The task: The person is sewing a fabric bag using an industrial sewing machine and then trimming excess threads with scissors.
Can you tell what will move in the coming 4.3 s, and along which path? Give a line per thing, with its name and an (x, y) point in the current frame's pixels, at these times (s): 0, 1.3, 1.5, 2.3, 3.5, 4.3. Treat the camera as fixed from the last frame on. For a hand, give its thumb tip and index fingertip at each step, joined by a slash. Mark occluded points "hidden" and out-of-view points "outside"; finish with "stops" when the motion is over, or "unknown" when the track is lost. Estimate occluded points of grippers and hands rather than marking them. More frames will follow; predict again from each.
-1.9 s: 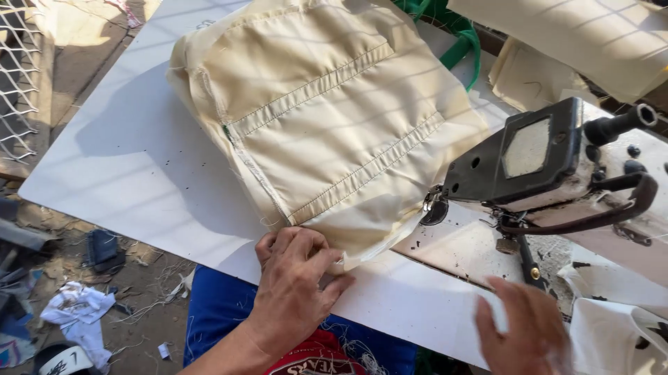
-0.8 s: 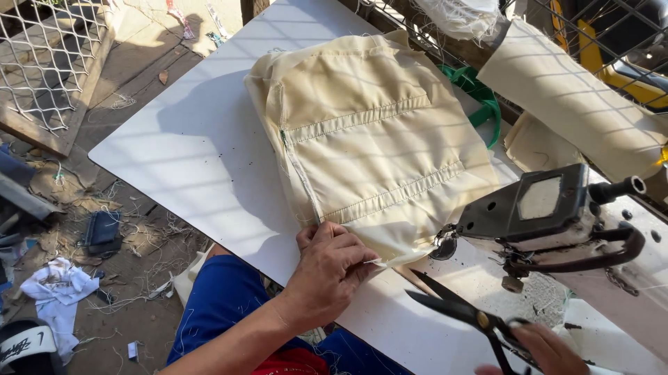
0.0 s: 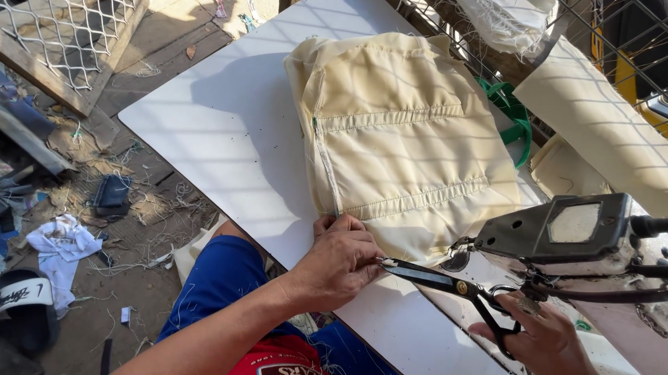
cream fabric bag with green handles: (402, 151) (406, 154) (411, 152) (400, 150) (385, 164) (377, 174)
black tailor's scissors: (462, 288) (524, 360) stops
left hand: (389, 269)/(384, 274) (381, 263)/(380, 255) (376, 264)/(377, 256) (348, 285)/(363, 286) (413, 336)/(434, 326) (428, 329)/(438, 295)
right hand: (471, 328)/(498, 302) outside (395, 301)/(394, 288) (379, 288)/(379, 286) (408, 335)/(397, 338) (424, 358)/(414, 343)

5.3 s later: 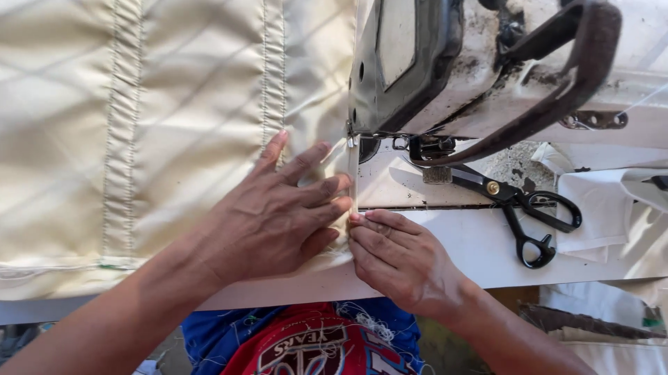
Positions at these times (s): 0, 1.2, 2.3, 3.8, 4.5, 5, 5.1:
cream fabric bag with green handles: (172, 120) (154, 87) (153, 77) (173, 93) (163, 77) (159, 55) (153, 60)
left hand: (341, 232)/(348, 203) (328, 184)/(338, 169) (315, 179)/(314, 177) (350, 192)/(351, 183) (316, 224)/(344, 185) (311, 185)/(318, 153) (319, 186)/(332, 157)
right hand: (349, 253)/(345, 243) (354, 176)/(343, 161) (338, 178)/(332, 169) (345, 166)/(341, 161) (351, 202)/(344, 200) (365, 182)/(348, 159) (355, 177)/(340, 168)

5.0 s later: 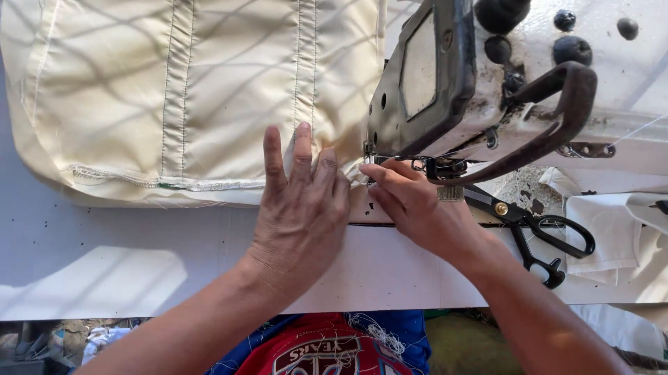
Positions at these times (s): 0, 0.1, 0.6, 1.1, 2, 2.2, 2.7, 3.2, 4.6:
cream fabric bag with green handles: (204, 78) (199, 82) (194, 89) (198, 89) (195, 110) (193, 115) (191, 119) (190, 119) (205, 101)
left hand: (330, 196)/(337, 167) (337, 197)/(350, 171) (344, 183)/(343, 189) (355, 177)/(345, 183) (346, 151)/(333, 171) (353, 159)/(334, 172) (350, 157)/(338, 164) (318, 164)/(319, 186) (320, 194)/(334, 189)
right hand: (379, 195)/(364, 173) (370, 191)/(356, 182) (366, 176)/(365, 165) (368, 186)/(355, 175) (358, 179)/(355, 175) (358, 174)/(354, 173) (360, 179)/(361, 173) (357, 180)/(351, 173) (369, 205)/(358, 195)

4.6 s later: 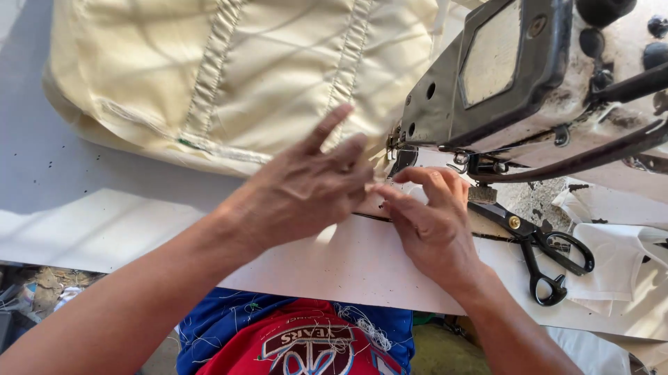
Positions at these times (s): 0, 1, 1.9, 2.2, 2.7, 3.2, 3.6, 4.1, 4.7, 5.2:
cream fabric bag with green handles: (240, 63) (228, 67) (226, 71) (224, 70) (234, 67) (240, 58) (241, 56) (240, 58) (238, 72) (241, 57)
left hand: (339, 179)/(355, 177) (379, 177)/(352, 173) (367, 179)/(380, 174) (375, 182)/(374, 180) (364, 196)/(382, 191) (368, 181)/(377, 178) (374, 179)/(373, 180) (375, 164)/(377, 161) (375, 160)/(379, 157) (328, 154)/(347, 137)
right hand: (387, 199)/(378, 186) (385, 180)/(381, 173) (393, 181)/(387, 184) (385, 180)/(384, 174) (389, 186)/(385, 185) (386, 189)/(386, 192) (390, 190)/(386, 182) (392, 181)/(387, 158) (390, 183)/(385, 161) (389, 185)/(388, 164)

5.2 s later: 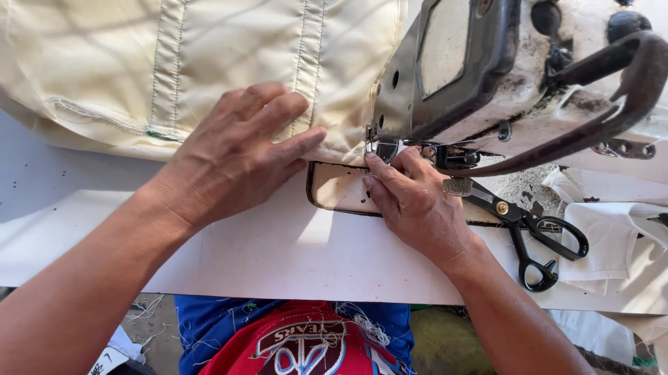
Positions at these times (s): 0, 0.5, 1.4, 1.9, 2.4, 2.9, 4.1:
cream fabric bag with green handles: (198, 57) (203, 66) (196, 77) (193, 84) (193, 83) (211, 79) (202, 117)
left hand: (303, 152)/(319, 132) (331, 200)/(344, 186) (341, 185)/(330, 181) (335, 182)/(325, 183) (337, 177)/(326, 168) (337, 187)/(354, 178) (360, 131)/(355, 142)
right hand: (370, 178)/(367, 157) (374, 180)/(375, 152) (365, 169)/(355, 157) (359, 165)/(353, 163) (353, 174)/(347, 162) (365, 183)/(364, 183) (383, 157)/(379, 159)

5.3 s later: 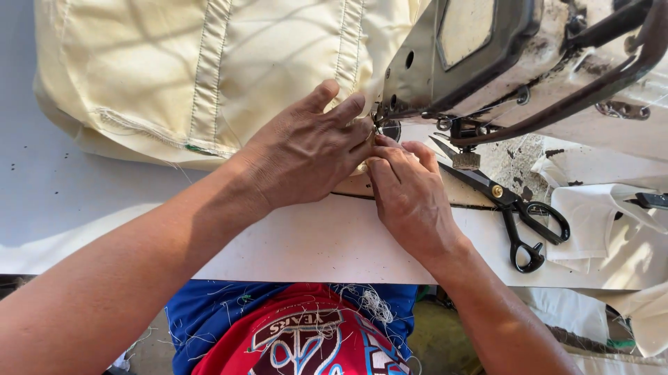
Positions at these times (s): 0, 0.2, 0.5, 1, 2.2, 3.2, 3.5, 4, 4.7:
cream fabric bag with green handles: (224, 63) (224, 53) (220, 38) (217, 54) (205, 79) (199, 67) stops
left hand: (358, 152)/(371, 141) (356, 156)/(377, 133) (352, 157)/(369, 135) (356, 155)/(368, 139) (348, 178)/(365, 148) (316, 163)/(327, 149) (318, 156)/(321, 167) (330, 130)/(324, 132) (331, 145)/(315, 154)
right hand: (372, 168)/(367, 166) (375, 166)/(366, 169) (367, 172)/(357, 162) (366, 174)/(358, 161) (374, 151)/(377, 164) (372, 154)/(367, 138) (367, 154)/(360, 140) (353, 152)/(348, 144) (358, 149)/(354, 149)

